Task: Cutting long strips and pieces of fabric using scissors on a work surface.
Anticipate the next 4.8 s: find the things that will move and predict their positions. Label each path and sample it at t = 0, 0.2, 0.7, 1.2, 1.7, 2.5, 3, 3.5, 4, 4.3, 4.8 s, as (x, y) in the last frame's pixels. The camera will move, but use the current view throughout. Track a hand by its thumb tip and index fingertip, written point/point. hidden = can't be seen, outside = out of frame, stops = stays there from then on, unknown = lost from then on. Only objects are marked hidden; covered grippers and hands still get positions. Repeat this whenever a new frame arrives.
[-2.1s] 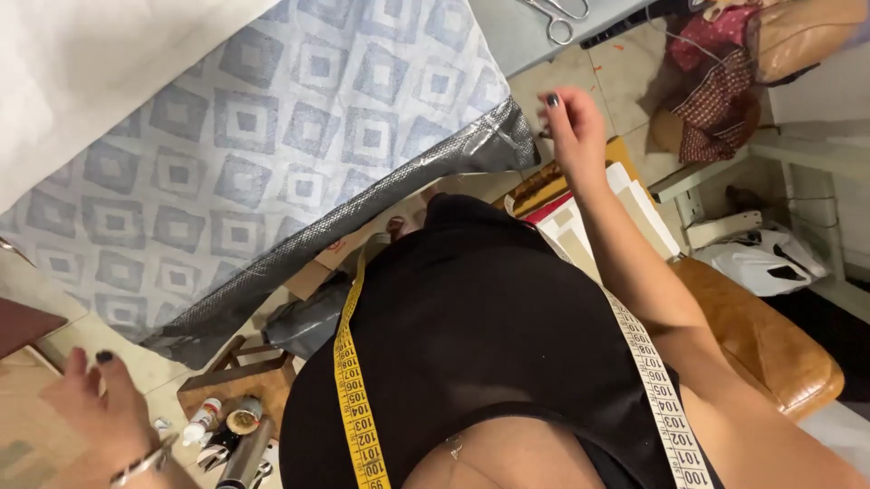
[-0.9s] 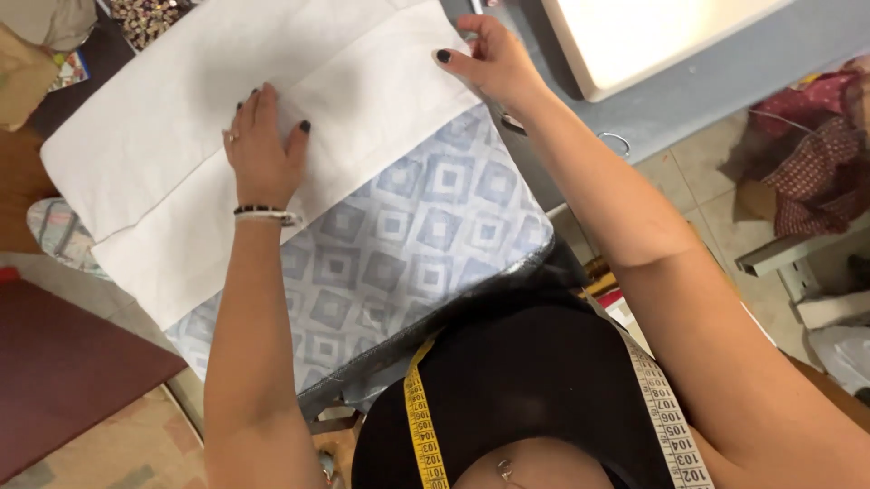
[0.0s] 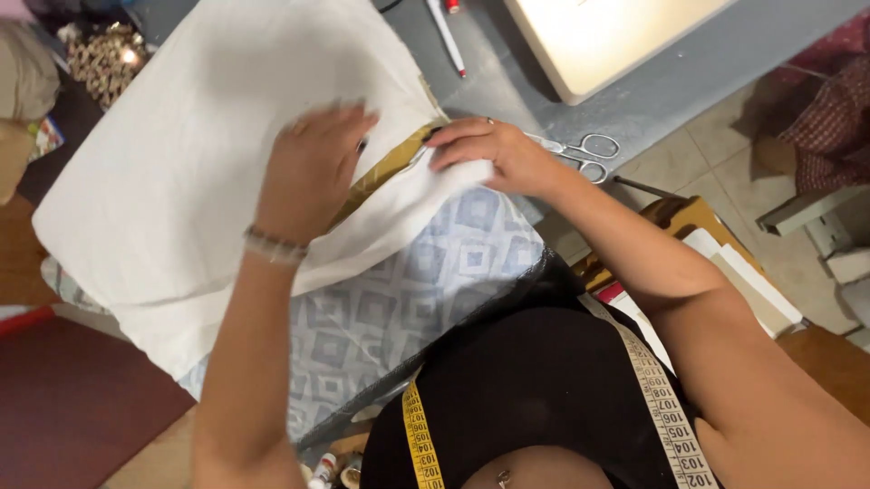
layered fabric stack (white, blue patterned, mustard): (285, 211) (290, 196) (271, 211) (284, 209) (287, 208) (296, 220) (303, 207) (303, 211) (303, 217) (312, 213) (310, 212)
left hand: (356, 143)/(379, 117) (443, 110)/(462, 100) (458, 99)/(430, 121) (455, 83)/(430, 106) (478, 178)/(497, 161) (479, 176)/(474, 177) (538, 256)/(540, 236) (524, 246)/(513, 253) (520, 235)/(519, 246) (520, 211)/(501, 220) (539, 260)/(541, 253)
right hand: (453, 180)/(432, 167) (463, 154)/(455, 160) (502, 243)/(504, 254) (592, 372)/(579, 366) (519, 246)/(506, 238) (596, 326)/(602, 341) (577, 337)/(560, 328) (570, 242)/(546, 243) (565, 291)/(560, 298) (580, 337)/(580, 348) (611, 322)/(582, 309)

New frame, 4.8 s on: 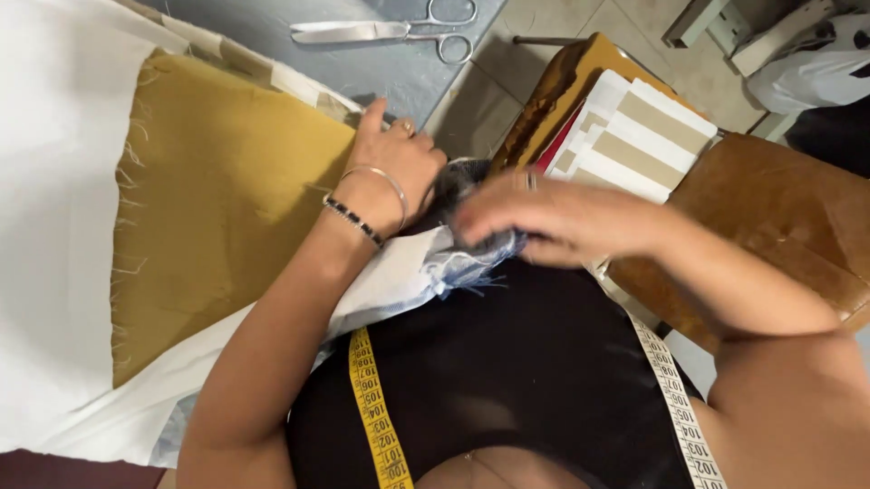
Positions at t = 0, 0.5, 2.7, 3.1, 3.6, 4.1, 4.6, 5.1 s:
layered fabric stack (white, blue patterned, mustard): (170, 217) (161, 225) (187, 282) (144, 306) (140, 307) (171, 326) (131, 470) outside
left hand: (429, 183)/(431, 173) (441, 168)/(427, 164) (137, 312)/(121, 286) (150, 330)/(133, 313) (228, 419)/(180, 384) (186, 427)/(163, 427) outside outside
right hand: (503, 244)/(465, 244) (475, 231)/(456, 217) (265, 89)/(278, 88) (234, 157)/(239, 126) (224, 102)/(225, 96) (277, 101)/(231, 81) (341, 354)/(306, 359) outside

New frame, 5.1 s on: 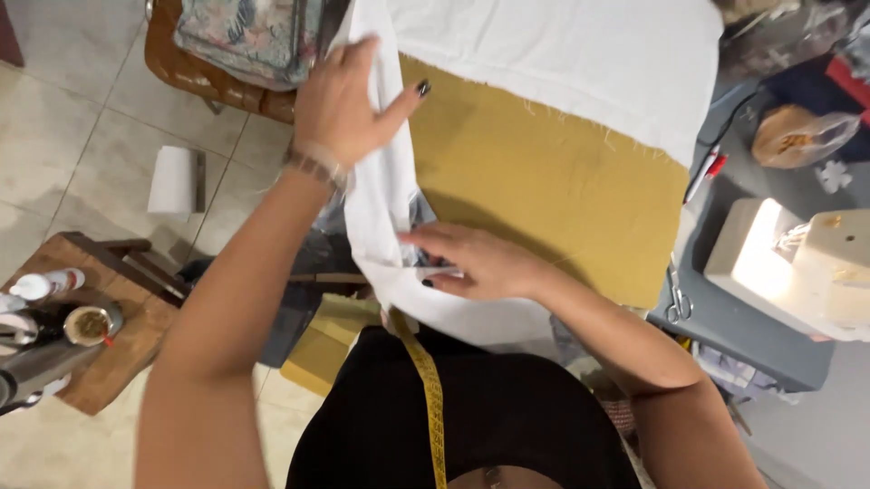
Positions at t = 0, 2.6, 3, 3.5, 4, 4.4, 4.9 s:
layered fabric stack (white, blue patterned, mustard): (523, 143) (482, 109) (456, 152) (482, 190) (486, 180) (471, 176) (457, 176)
silver metal scissors: (674, 283) (674, 283) (674, 283) (686, 282) (748, 272) (441, 236) (345, 221)
left hand: (422, 98)/(378, 47) (406, 288)/(409, 282) (411, 277)/(416, 279) (433, 270)/(431, 271) (423, 266)/(423, 275) (392, 259)/(389, 255) (374, 258)/(373, 260)
right hand: (432, 282)/(400, 238) (583, 41)/(566, 26) (702, 261)/(703, 240) (685, 312)/(694, 301) (704, 292)/(717, 284) (424, 264)/(431, 235) (359, 237)/(351, 221)

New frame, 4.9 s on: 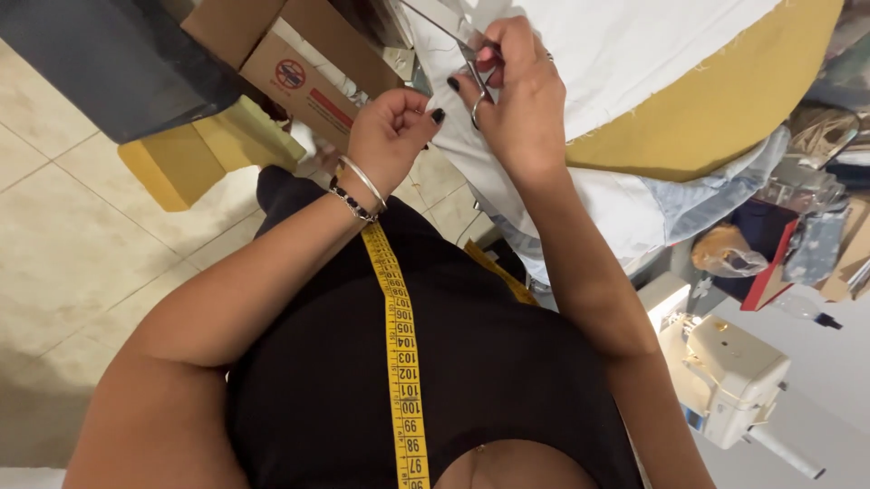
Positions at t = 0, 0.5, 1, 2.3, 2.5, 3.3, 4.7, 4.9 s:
silver metal scissors: (466, 43) (480, 57) (481, 194) (476, 188) (474, 185) (514, 169) (481, 192) (481, 190)
right hand: (458, 78)/(489, 52) (454, 99)/(489, 75) (475, 259)/(521, 238) (466, 246)/(500, 238) (464, 243)/(499, 234) (484, 207)/(515, 182) (473, 251)/(504, 234) (471, 244)/(506, 230)

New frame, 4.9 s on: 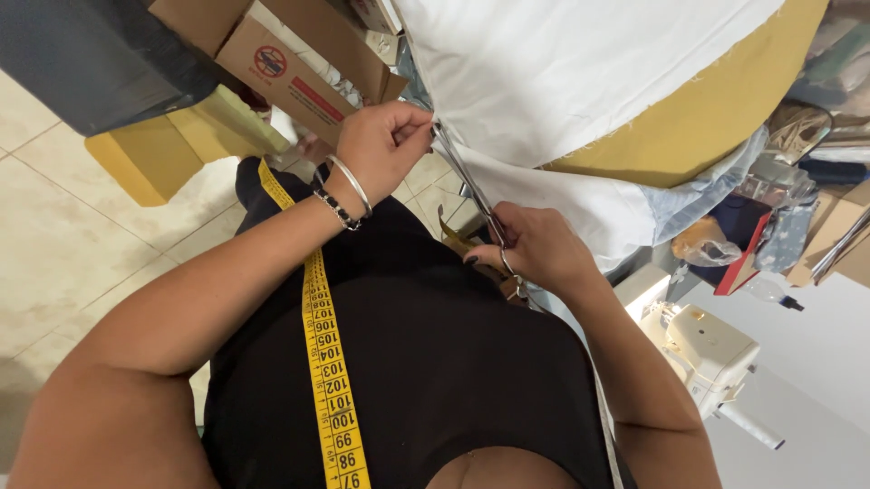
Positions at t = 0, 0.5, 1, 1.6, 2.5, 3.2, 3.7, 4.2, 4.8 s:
layered fabric stack (white, blue patterned, mustard): (605, 115) (611, 117) (612, 113) (621, 120) (631, 126) (640, 132) (637, 175) (592, 191) (556, 169)
silver metal scissors: (480, 198) (482, 198) (519, 204) (438, 30) (428, 38) (430, 25) (424, 46) (588, 153) (584, 193)
left hand: (427, 129)/(435, 121) (429, 132)/(435, 127) (428, 125)/(432, 120) (431, 126)/(432, 142) (439, 132)/(412, 162) (456, 240)/(434, 253) (463, 303)/(447, 303) (533, 265)/(513, 275) (502, 211)/(512, 197)
right hand: (471, 253)/(504, 238) (468, 249)/(507, 242) (479, 245)/(512, 204) (423, 49)/(481, 32) (429, 71)/(479, 43) (441, 52)/(480, 45) (443, 91)/(491, 68) (648, 210)/(651, 188) (575, 257)/(552, 251)

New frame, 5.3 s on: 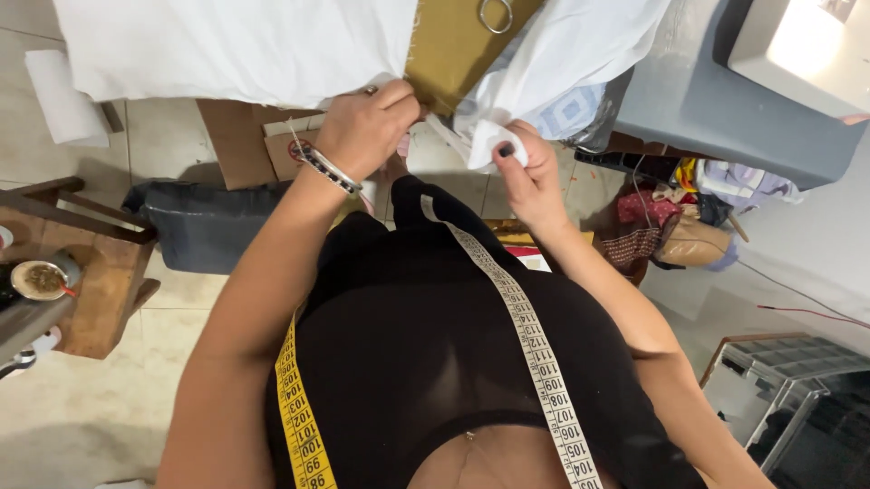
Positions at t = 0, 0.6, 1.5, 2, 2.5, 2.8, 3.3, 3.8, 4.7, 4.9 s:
layered fabric stack (white, blue patterned, mustard): (387, 54) (421, 43) (415, 44) (424, 44) (420, 41) (429, 57) (423, 67) (419, 87) (437, 92) (454, 87)
left hand: (403, 108)/(402, 119) (457, 105)/(437, 109) (467, 108)/(460, 109) (472, 71)/(454, 106) (454, 95)/(463, 103) (475, 177)/(489, 177) (464, 197)/(476, 182) (467, 169)/(467, 171) (463, 162)/(465, 158) (466, 161)/(463, 158)
right hand: (495, 147)/(508, 174) (575, 154)/(561, 171) (547, 82)/(522, 64) unknown

